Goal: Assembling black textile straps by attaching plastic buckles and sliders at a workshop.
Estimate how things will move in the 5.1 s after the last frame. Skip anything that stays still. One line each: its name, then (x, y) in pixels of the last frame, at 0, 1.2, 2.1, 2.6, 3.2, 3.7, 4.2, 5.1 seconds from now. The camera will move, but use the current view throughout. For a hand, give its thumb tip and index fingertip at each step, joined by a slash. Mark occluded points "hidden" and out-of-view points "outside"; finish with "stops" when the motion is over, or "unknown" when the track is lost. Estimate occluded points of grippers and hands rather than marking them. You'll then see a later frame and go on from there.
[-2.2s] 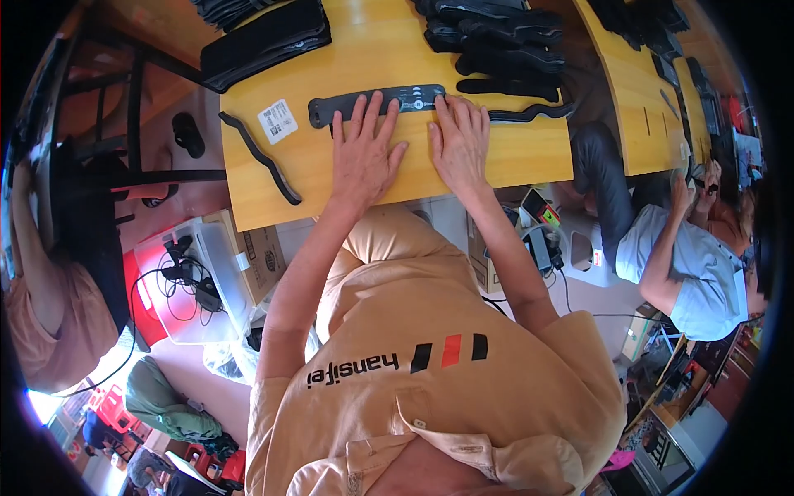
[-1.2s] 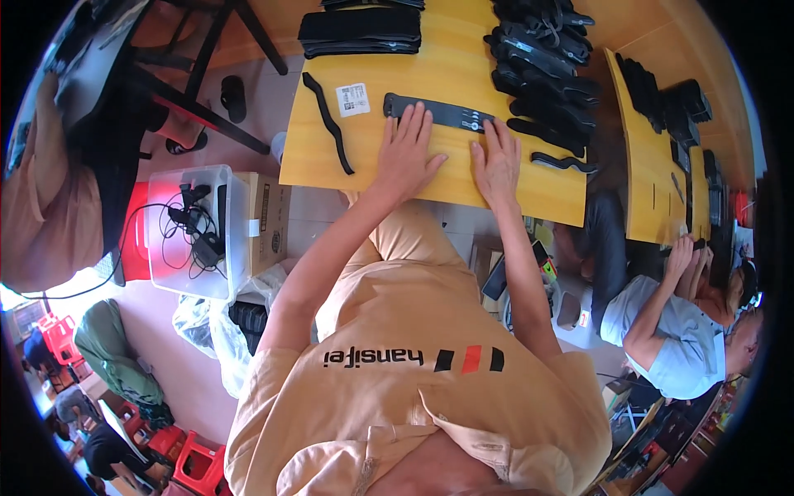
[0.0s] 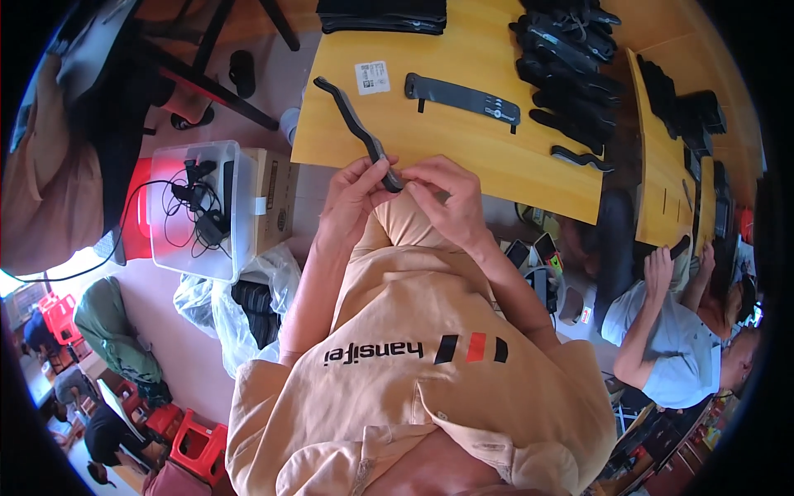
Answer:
layered black hook-and-loop strap: (360, 131) (371, 126) (377, 130) (371, 134) (376, 123) (379, 124) (381, 127) (365, 157)
left hand: (379, 161)/(393, 159) (406, 168)/(405, 163) (402, 167)/(397, 167) (399, 183)/(392, 190) (390, 179)/(390, 193) (388, 179)/(386, 192) (393, 178)/(383, 192) (381, 203)/(366, 239)
right hand: (411, 184)/(407, 172) (423, 190)/(418, 183) (419, 190)/(415, 184) (411, 184)/(410, 179) (401, 180)/(403, 174) (399, 180)/(403, 175) (397, 181)/(396, 180) (391, 219)/(397, 216)

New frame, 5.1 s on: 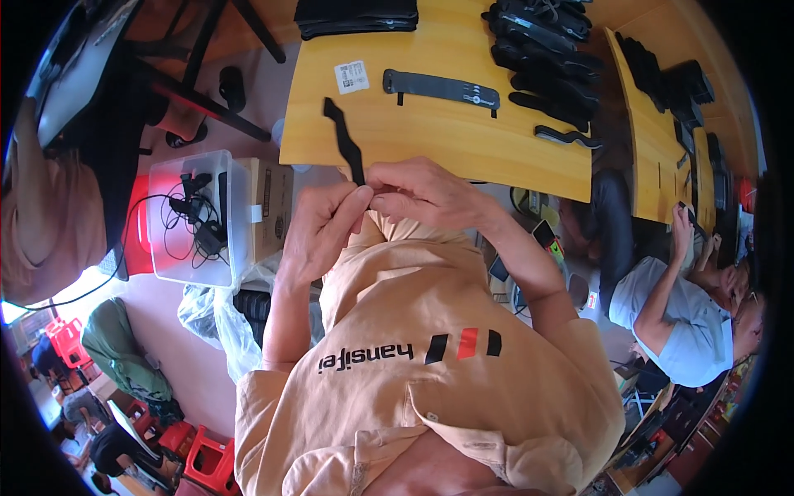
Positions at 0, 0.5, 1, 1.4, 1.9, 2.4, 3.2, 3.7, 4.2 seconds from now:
layered black hook-and-loop strap: (346, 145) (363, 138) (377, 147) (367, 147) (377, 135) (353, 175) (227, 139) (309, 111) (330, 115)
black strap with white logo: hidden hidden hidden hidden hidden (430, 134) (645, 119) (617, 125) (583, 133)
left hand: (364, 188)/(353, 226) (372, 180)/(361, 224) (361, 165)/(355, 212) (369, 167)/(368, 206) (365, 158)/(370, 203) (304, 185)/(294, 230) (188, 213)/(207, 245) (329, 135)/(342, 155) (348, 151)/(358, 180)
right hand: (375, 203)/(381, 200) (383, 191)/(395, 205) (383, 180)/(389, 199) (384, 172)/(387, 190) (374, 171)/(391, 184) (473, 112)/(472, 137) (678, 114)/(669, 137) (640, 124)/(634, 115) (614, 137)/(608, 130)

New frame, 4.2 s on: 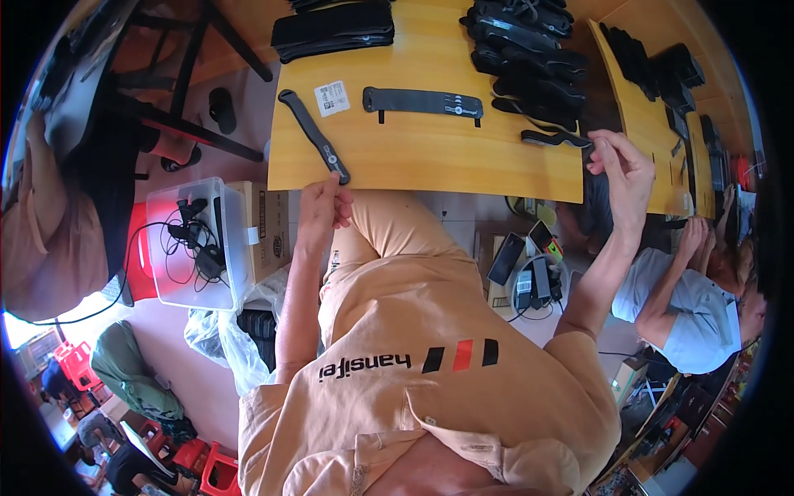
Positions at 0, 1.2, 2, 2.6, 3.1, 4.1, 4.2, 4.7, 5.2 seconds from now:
black strap with white logo: (568, 136) (425, 124) (422, 116) stops
left hand: (334, 172)/(346, 199) (372, 120)/(372, 123) (368, 111)/(362, 112) (369, 111)/(361, 114) stops
right hand: (600, 139)/(593, 132) (478, 128)/(478, 125) (480, 124)/(487, 119) stops

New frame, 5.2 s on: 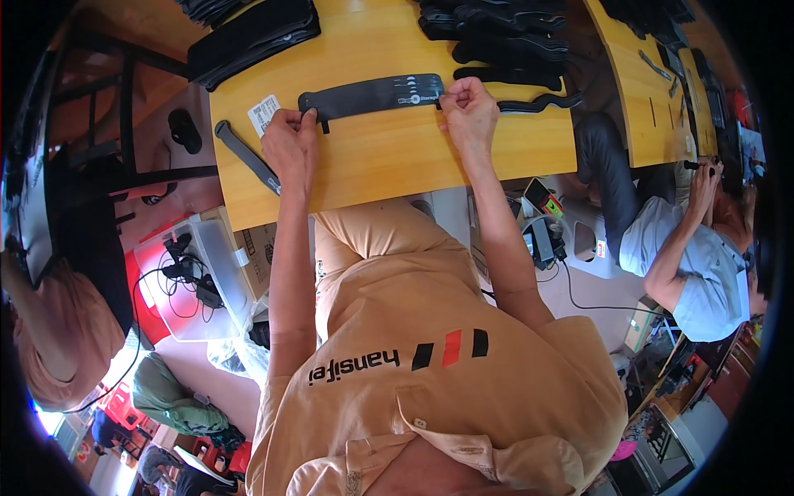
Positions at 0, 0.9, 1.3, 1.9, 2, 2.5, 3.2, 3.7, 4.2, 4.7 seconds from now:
layered black hook-and-loop strap: (248, 156) (248, 156) (248, 156) (248, 156) (248, 156) (248, 156) (254, 147) (228, 153) (220, 168) (262, 192)
left hand: (310, 110)/(300, 120) (302, 109)/(291, 111) (392, 132)/(367, 85) (392, 136)/(370, 88) (393, 137)/(374, 88) (389, 136)/(374, 89) (284, 171)/(253, 167) (261, 166)/(245, 173) (246, 178)/(257, 172) (278, 199)/(299, 185)
right hand: (446, 96)/(449, 93) (452, 95)/(454, 90) (395, 129)/(406, 87) (453, 132)/(460, 104) (454, 127)/(460, 101) (451, 121)/(453, 103) (370, 397)/(341, 430) outside (462, 219)/(442, 209) (327, 227)/(317, 216)

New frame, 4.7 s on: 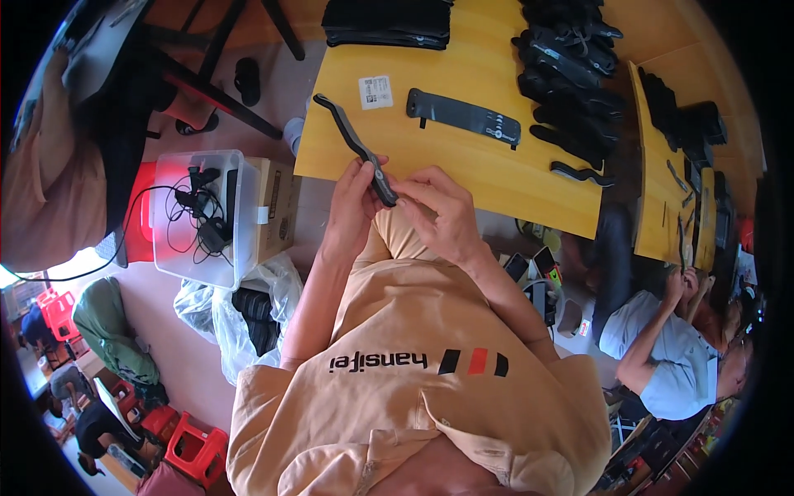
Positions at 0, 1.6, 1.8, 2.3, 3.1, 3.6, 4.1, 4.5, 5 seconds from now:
left hand: (362, 162)/(383, 160) (409, 178)/(404, 173) (411, 178)/(404, 174) (413, 182)/(407, 176) (407, 179)/(405, 172) (404, 174)/(400, 168) (407, 190)/(398, 207) (396, 200)/(399, 221) (406, 197)/(403, 214)
right hand: (403, 202)/(401, 187) (425, 199)/(421, 191) (427, 199)/(423, 191) (431, 195)/(424, 190) (424, 193)/(419, 187) (421, 184)/(416, 180) (415, 197)/(416, 195) (406, 206)/(405, 202) (417, 204)/(415, 202)

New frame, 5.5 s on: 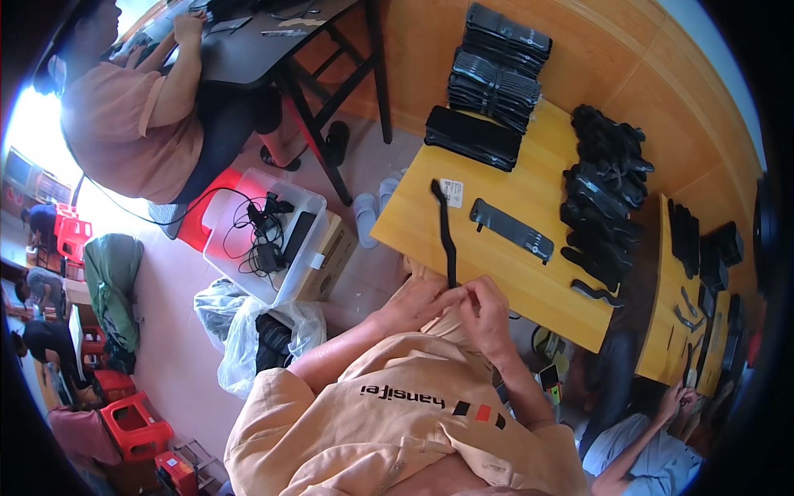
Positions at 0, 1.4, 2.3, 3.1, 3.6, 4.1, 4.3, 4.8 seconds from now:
layered black hook-and-loop strap: (445, 236) (455, 253) (473, 268) (475, 257) (461, 312) (320, 263) (354, 235) (423, 212)
black hook-and-loop strap: hidden hidden hidden hidden (482, 306) (601, 288) (607, 323) (571, 327)
left hand: (463, 293)/(447, 300) (446, 295)/(437, 297) (476, 305)/(463, 317) (475, 289)/(461, 312) (458, 302)/(440, 320) (247, 243)/(242, 265) (296, 233)/(285, 256) (398, 235)/(388, 258)
right hand: (464, 295)/(465, 294) (457, 301)/(459, 298) (480, 305)/(477, 319) (472, 300)/(475, 310) (501, 293)/(504, 318) (640, 302)/(636, 312) (631, 305)/(629, 319) (600, 312)/(599, 332)

